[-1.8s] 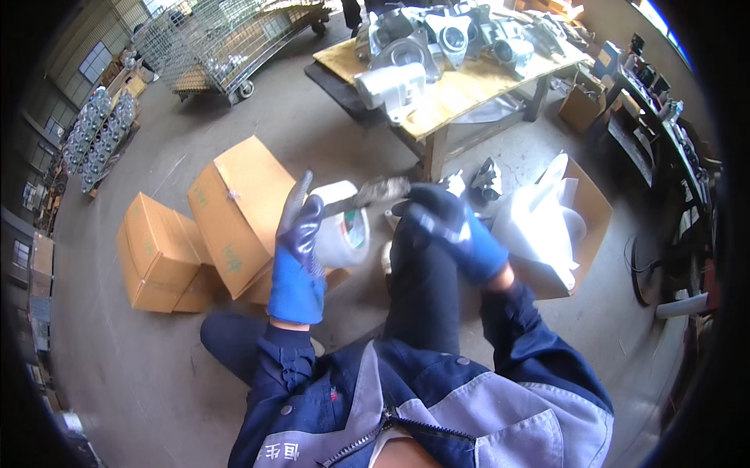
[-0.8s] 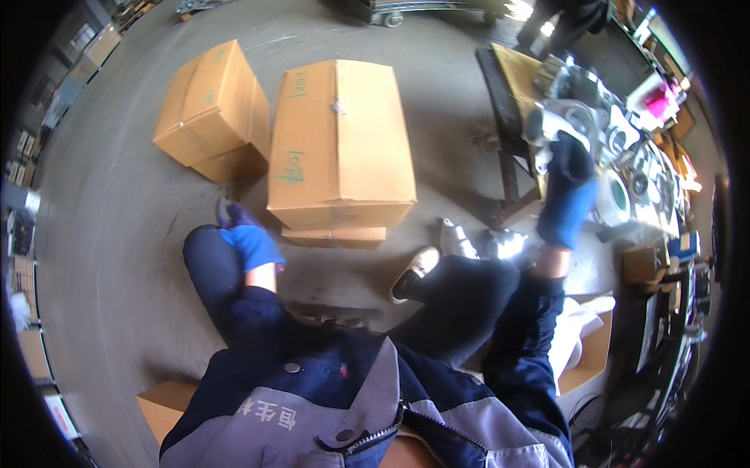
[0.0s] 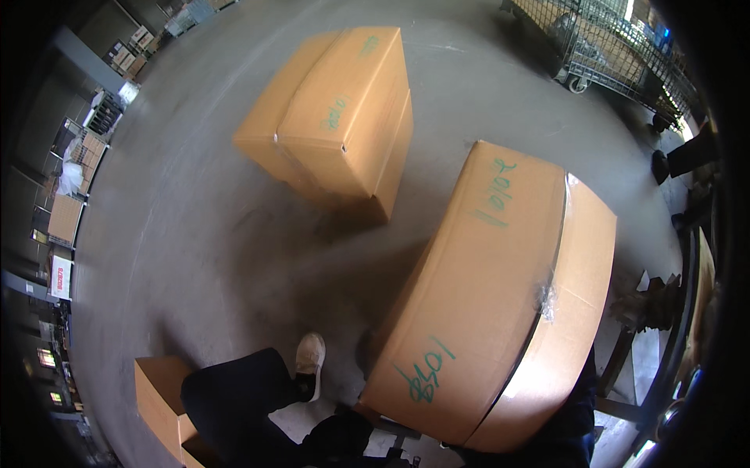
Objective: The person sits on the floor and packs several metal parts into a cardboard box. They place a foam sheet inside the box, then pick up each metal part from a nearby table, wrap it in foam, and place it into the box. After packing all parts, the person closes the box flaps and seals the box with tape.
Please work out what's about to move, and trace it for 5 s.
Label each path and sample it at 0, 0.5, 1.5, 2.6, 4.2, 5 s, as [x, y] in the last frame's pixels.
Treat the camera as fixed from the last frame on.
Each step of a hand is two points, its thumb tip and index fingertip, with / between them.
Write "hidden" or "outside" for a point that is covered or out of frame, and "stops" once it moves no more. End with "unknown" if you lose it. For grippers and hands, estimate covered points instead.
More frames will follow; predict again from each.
stack of two taped cardboard boxes: [492, 298] [427, 305] [343, 294] [249, 204] stops
open cardboard box: hidden hidden hidden [159, 415] [149, 341] [499, 332]
left hand: [319, 291]/[321, 283] [302, 255]/[306, 248] [301, 296]/[308, 295] [235, 388]/[231, 376] [128, 354]/[120, 353] [424, 395]/[422, 381]
right hand: [584, 295]/[587, 297] [481, 297]/[485, 285] [482, 293]/[492, 279] [407, 342]/[427, 354] [458, 401]/[466, 395] [537, 345]/[537, 341]

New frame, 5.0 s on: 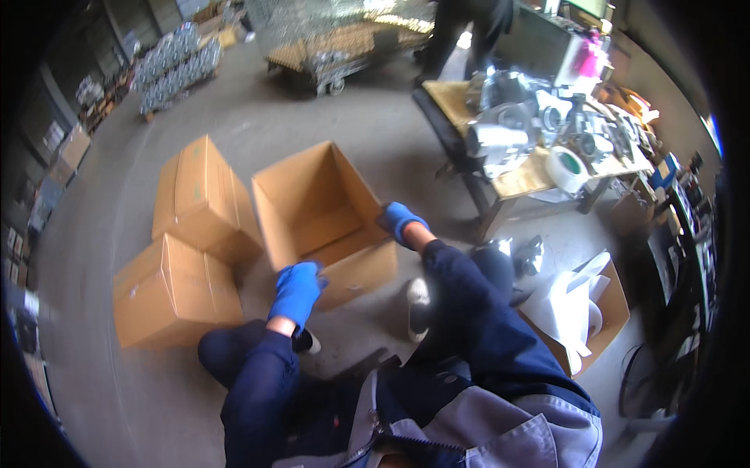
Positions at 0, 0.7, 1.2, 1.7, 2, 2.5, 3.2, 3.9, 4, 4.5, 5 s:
open cardboard box: [325, 222] [342, 242] [348, 263] [343, 251] [351, 224] stops
white foam sheet: [565, 304] [565, 304] [565, 304] [565, 304] [565, 304] [612, 295] [477, 118] [251, 180] [258, 189] [267, 239] [275, 244]
left hand: [307, 267]/[301, 263] [283, 236]/[286, 239] [260, 282]/[270, 279] [251, 252]/[248, 251] [253, 203]/[250, 197] [564, 250]/[588, 167] [269, 69]/[273, 60] [140, 296]/[142, 302] [158, 290]/[162, 301] [164, 296]/[164, 312] [306, 235]/[315, 220]
right hand: [372, 222]/[376, 224] [398, 209]/[401, 213] [412, 242]/[413, 249] [430, 226]/[432, 229] [524, 265]/[533, 252] [634, 299]/[636, 289] [583, 283]/[594, 261] [430, 161]/[419, 148] [437, 168]/[425, 157] [346, 220]/[348, 222] [405, 267]/[400, 228]

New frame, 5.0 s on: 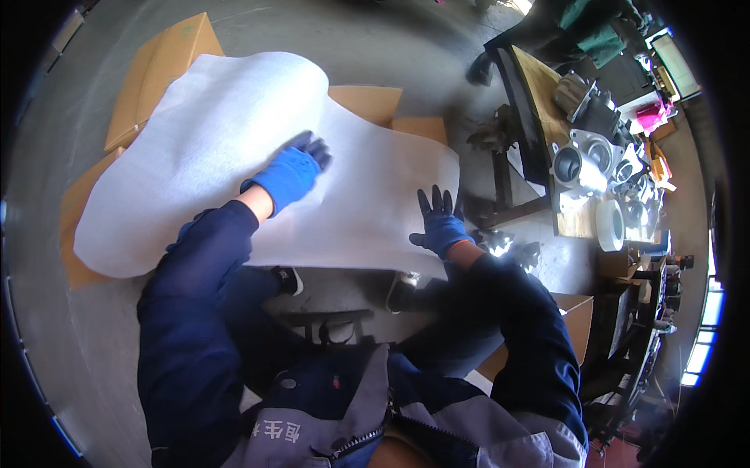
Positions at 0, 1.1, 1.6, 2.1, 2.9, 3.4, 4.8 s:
white foam sheet: [264, 170] [244, 200] [244, 187] [253, 171] [272, 169] [226, 145] [226, 145]
flanged metal housing: [577, 167] [577, 167] [577, 167] [577, 167] [573, 171] [570, 168] [265, 92]
left hand: [308, 170]/[324, 153] [336, 183]/[332, 165] [336, 177]/[334, 164] [308, 101]/[313, 104] [235, 98]/[244, 93] [352, 130]/[365, 124] [224, 80]/[236, 67]
right hand: [411, 237]/[421, 191] [371, 217]/[365, 211] [392, 155]/[386, 148] [379, 246]/[379, 238] [566, 182]/[587, 151] [559, 183]/[575, 143] [322, 151]/[317, 87]

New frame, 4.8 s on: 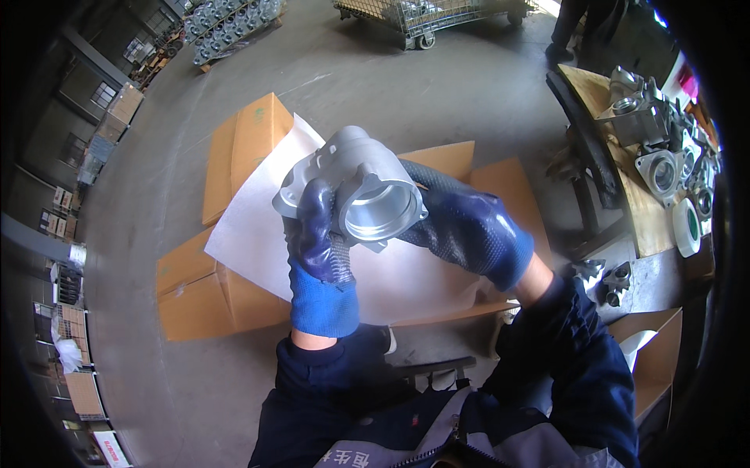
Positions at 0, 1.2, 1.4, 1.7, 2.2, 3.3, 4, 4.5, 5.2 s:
white foam sheet: [299, 240] [299, 240] [299, 240] [325, 229] [338, 226] [365, 234] [348, 238] stops
flanged metal housing: [352, 187] [483, 180] [478, 177] [446, 219] [420, 229] [408, 227] stops
flanged metal housing: [637, 123] [637, 123] [637, 123] [637, 123] [637, 123] [624, 94] [626, 134] [487, 219] [365, 264]
left hand: [311, 178]/[316, 157] [380, 208]/[332, 168] [350, 217]/[351, 203] [383, 240]/[358, 209] [389, 226]/[357, 214] [367, 217]/[368, 201] [576, 153]/[552, 117] [468, 228]/[444, 174] [386, 267]/[347, 212]
right hand: [412, 228]/[396, 172] [464, 239]/[454, 208] [457, 232]/[445, 209] [449, 213]/[442, 217] [404, 234]/[421, 223] [606, 107]/[605, 99] [625, 123]/[624, 104] [553, 166]/[543, 170] [503, 206]/[508, 218]

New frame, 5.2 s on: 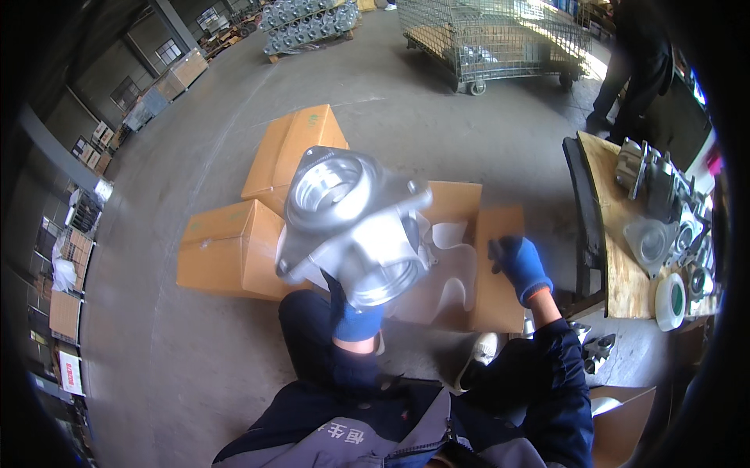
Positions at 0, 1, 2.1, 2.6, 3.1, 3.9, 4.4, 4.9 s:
white foam sheet: [428, 275] [428, 275] [428, 275] [428, 275] [428, 275] [372, 240] stops
flanged metal housing: [352, 228] [419, 240] [451, 252] [453, 247] [453, 262] [452, 252] [457, 257] [457, 257]
left hand: [369, 245]/[357, 208] [401, 266]/[398, 218] [456, 250]/[454, 250] [434, 276]/[429, 247] [419, 269]/[432, 255] [453, 316]/[461, 308] [432, 321]/[440, 321] [445, 295]/[451, 288]
right hand: [491, 243]/[494, 256] [496, 253]/[501, 255] [506, 297]/[522, 289] [461, 279]/[457, 253] [451, 282]/[442, 270] [462, 270]/[445, 253] [465, 324]/[467, 327] [592, 269]/[598, 241]

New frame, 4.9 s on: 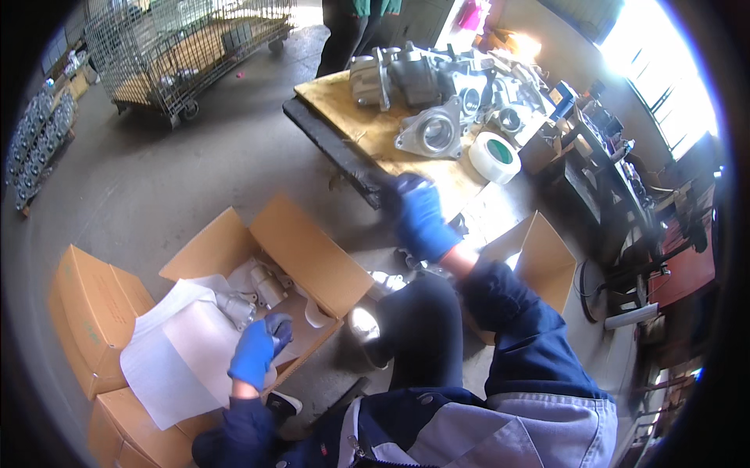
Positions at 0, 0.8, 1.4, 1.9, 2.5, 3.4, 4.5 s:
flanged metal housing: [431, 131] [359, 254] [177, 383] [164, 395] [180, 351] [215, 302] [250, 285]
left hand: [287, 331]/[286, 320] [330, 306]/[306, 272] [155, 408]/[166, 347] [171, 381]/[152, 356] [228, 405]/[205, 393] [220, 330]/[172, 297] [245, 316]/[261, 310]
right hand: [391, 200]/[377, 173] [362, 224]/[360, 213] [284, 271]/[285, 276] [284, 281]/[295, 289] [287, 285]/[291, 286] [214, 292]/[199, 279] [257, 306]/[239, 281]

